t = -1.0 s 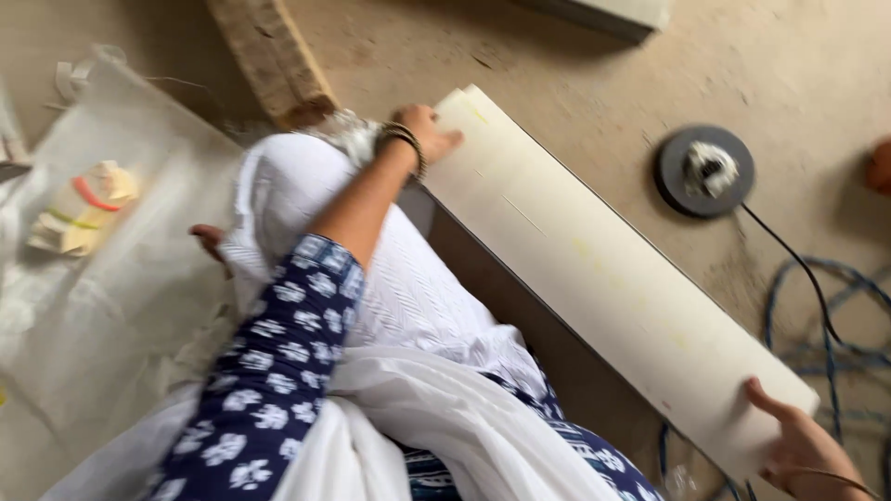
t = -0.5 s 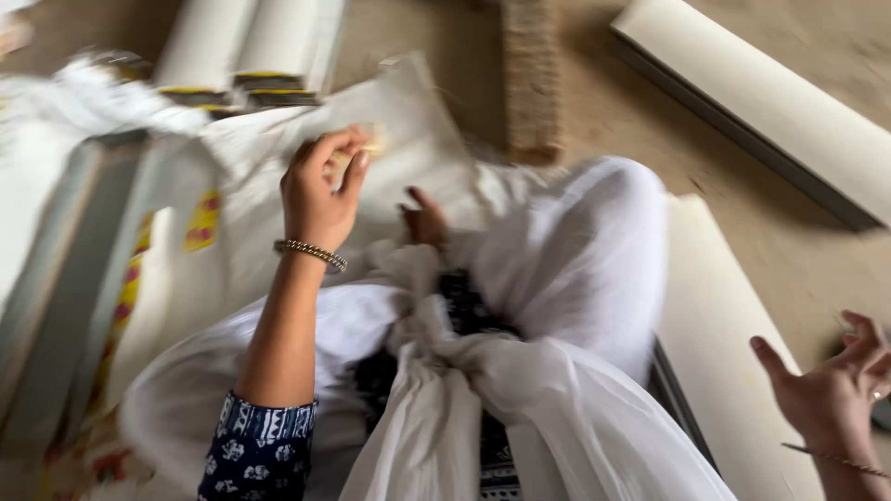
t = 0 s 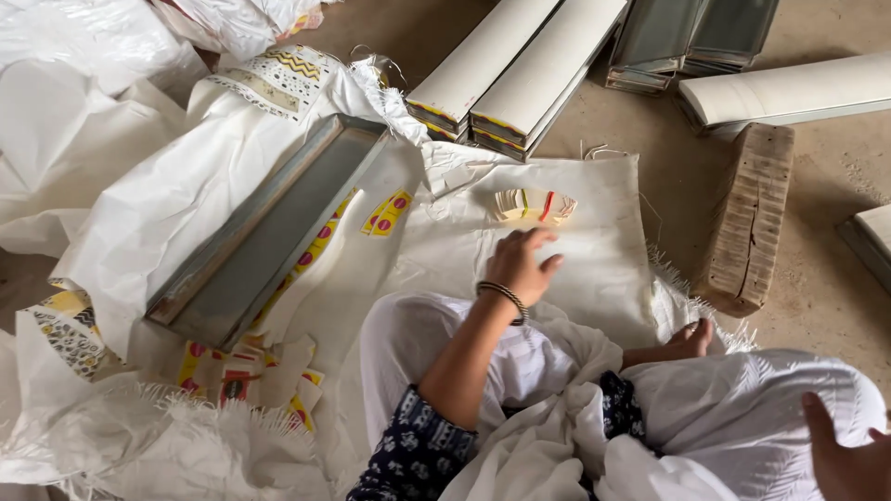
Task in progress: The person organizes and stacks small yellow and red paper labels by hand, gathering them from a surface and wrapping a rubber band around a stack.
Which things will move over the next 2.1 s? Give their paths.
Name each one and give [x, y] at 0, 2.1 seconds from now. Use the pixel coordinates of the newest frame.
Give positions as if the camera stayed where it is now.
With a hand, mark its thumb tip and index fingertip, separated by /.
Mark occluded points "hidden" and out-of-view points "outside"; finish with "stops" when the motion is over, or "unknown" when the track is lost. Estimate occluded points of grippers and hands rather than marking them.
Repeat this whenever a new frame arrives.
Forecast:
long tray of cream paper blanks: [873, 241] outside
left hand: [560, 265]/[549, 246] [850, 258]/[854, 249]
right hand: [812, 416]/[885, 434] outside

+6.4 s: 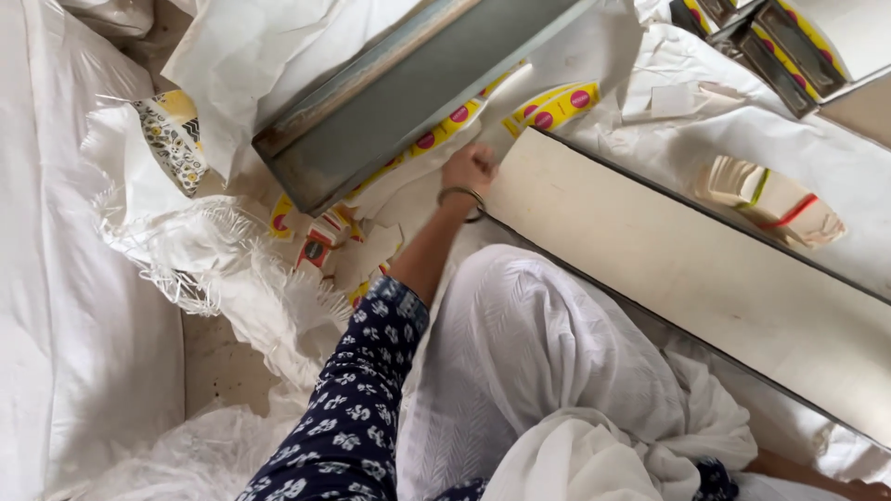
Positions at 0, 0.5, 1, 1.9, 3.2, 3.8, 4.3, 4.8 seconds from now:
long tray of cream paper blanks: [703, 278] [718, 298] [708, 279] [661, 241] [670, 265] [673, 261] stops
stack of yellow and red paper labels: [554, 107] [554, 107] [554, 107] [554, 107] [554, 107] [541, 112] [544, 110] [485, 381]
left hand: [494, 165]/[491, 152] [558, 171]/[560, 140] [628, 167]/[617, 160] [863, 315]/[876, 265] [888, 340]/outside [528, 115]/[516, 101] [518, 114]/[522, 100] [442, 374]/[444, 356]

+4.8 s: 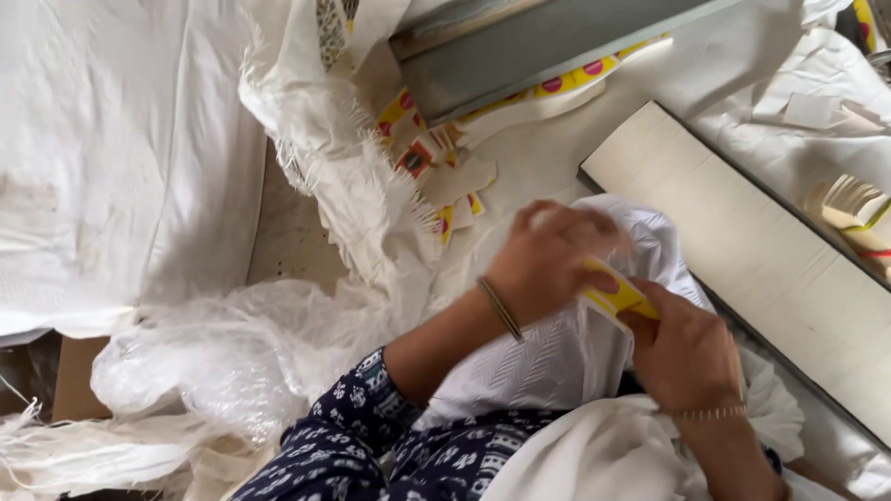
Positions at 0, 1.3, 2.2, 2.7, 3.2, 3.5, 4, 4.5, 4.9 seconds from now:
empty grey metal tray: [543, 35] [568, 29] [582, 19] outside [544, 1] [542, 5] [535, 3] outside [537, 5]
stack of yellow and red paper labels: [615, 292] [617, 125] [608, 83] [630, 73] [640, 74] [622, 78] [635, 73] [648, 64] [657, 65]
left hand: [593, 264]/[610, 244] [512, 83]/[510, 74] [518, 41]/[508, 44] outside [513, 10]/[520, 8] [518, 16]/[529, 22] [521, 16]/[529, 17] [520, 15]/[527, 19] [563, 55]/[572, 44]
right hand: [624, 317]/[634, 279] [612, 89]/[619, 87] [585, 86]/[605, 89] [605, 81]/[616, 79] [631, 86]/[648, 79] [631, 85]/[625, 67] [635, 97]/[635, 56] [627, 85]/[658, 77] [630, 81]/[647, 80]

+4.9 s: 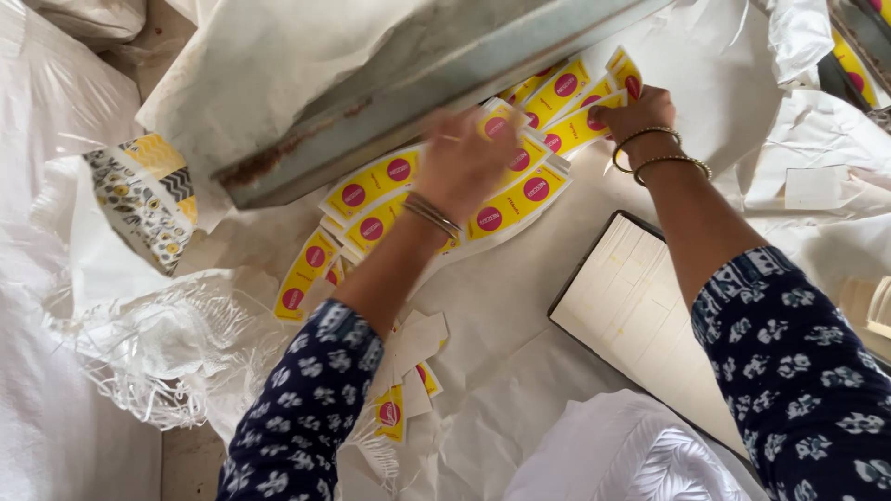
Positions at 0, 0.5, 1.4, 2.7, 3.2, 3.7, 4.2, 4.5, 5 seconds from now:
empty grey metal tray: [445, 81] [486, 116] [472, 109] [444, 118] hidden hidden hidden hidden hidden
stack of yellow and red paper labels: [620, 86] [619, 96] [611, 100] [831, 216] outside outside outside outside outside
left hand: [501, 142]/[511, 127] [577, 119]/[574, 103] [558, 94]/[553, 80] [527, 119]/[564, 92] outside outside outside outside outside
right hand: [589, 115]/[609, 107] [590, 115]/[611, 102] [603, 109]/[620, 96] [846, 219]/[888, 185] outside outside outside outside outside

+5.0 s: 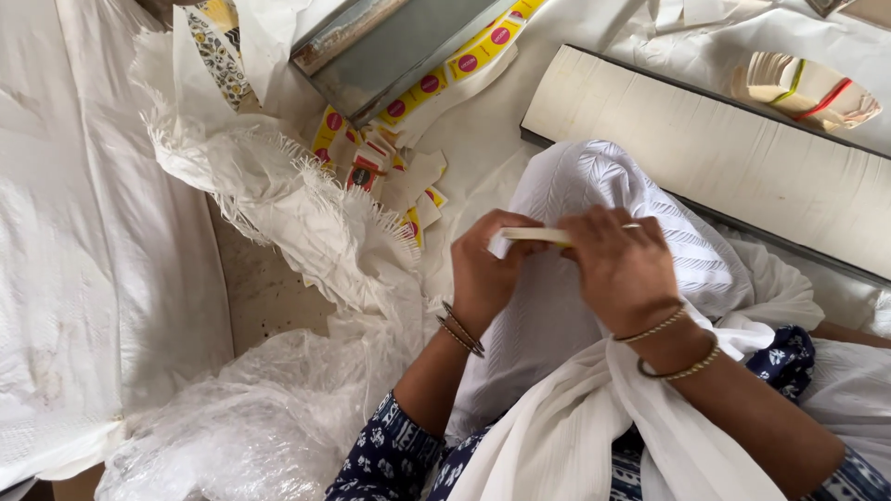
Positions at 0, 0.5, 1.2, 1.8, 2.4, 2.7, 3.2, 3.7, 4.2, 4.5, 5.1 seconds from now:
stack of yellow and red paper labels: [540, 237] [581, 230] [548, 234] [545, 223] [572, 213] [572, 215] [576, 223] [556, 228] [551, 212] [558, 216] [560, 222]
small batch of yellow labels with red dots: hidden hidden hidden hidden hidden hidden [556, 210] [475, 167] [484, 156] stops
left hand: [533, 242]/[530, 222] [532, 228]/[529, 215] [546, 239]/[541, 222] [535, 230]/[528, 201] [532, 216]/[522, 202] [529, 217]/[518, 201] [540, 206]/[541, 196] [448, 176]/[445, 172] [523, 230]/[529, 199] [531, 214]/[537, 201] [530, 222]/[539, 203]
right hand: [578, 247]/[573, 233] [693, 242]/[685, 205] [557, 263]/[571, 193] [573, 227]/[569, 206] [593, 229]/[601, 216] [590, 230]/[597, 221] [591, 225]/[602, 213] [594, 233]/[582, 215] [586, 222]/[580, 197] [592, 227]/[578, 196] [582, 219]/[579, 204]

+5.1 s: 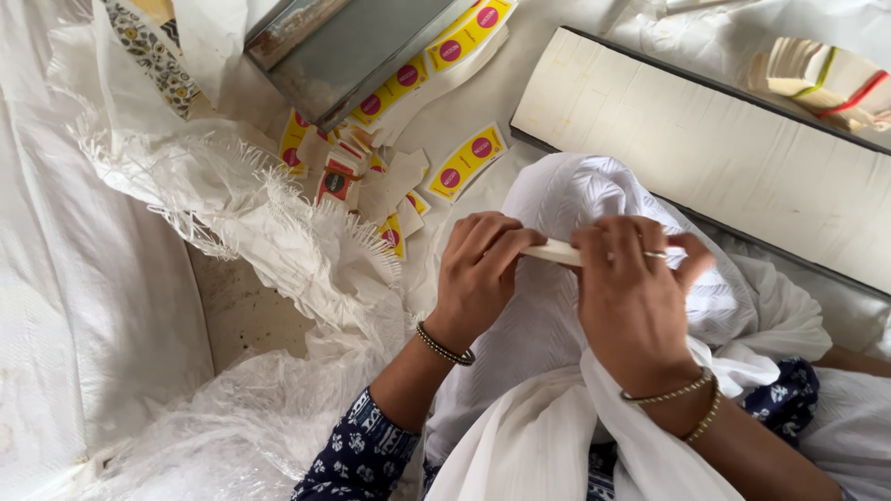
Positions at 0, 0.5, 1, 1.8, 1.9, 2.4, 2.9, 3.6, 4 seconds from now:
stack of yellow and red paper labels: [557, 252] [567, 252] outside outside outside outside outside outside outside
left hand: [523, 246]/[533, 228] [535, 237]/[547, 215] outside outside outside outside outside outside outside
right hand: [583, 249]/[579, 234] [599, 261]/[598, 230] outside outside outside outside outside outside outside

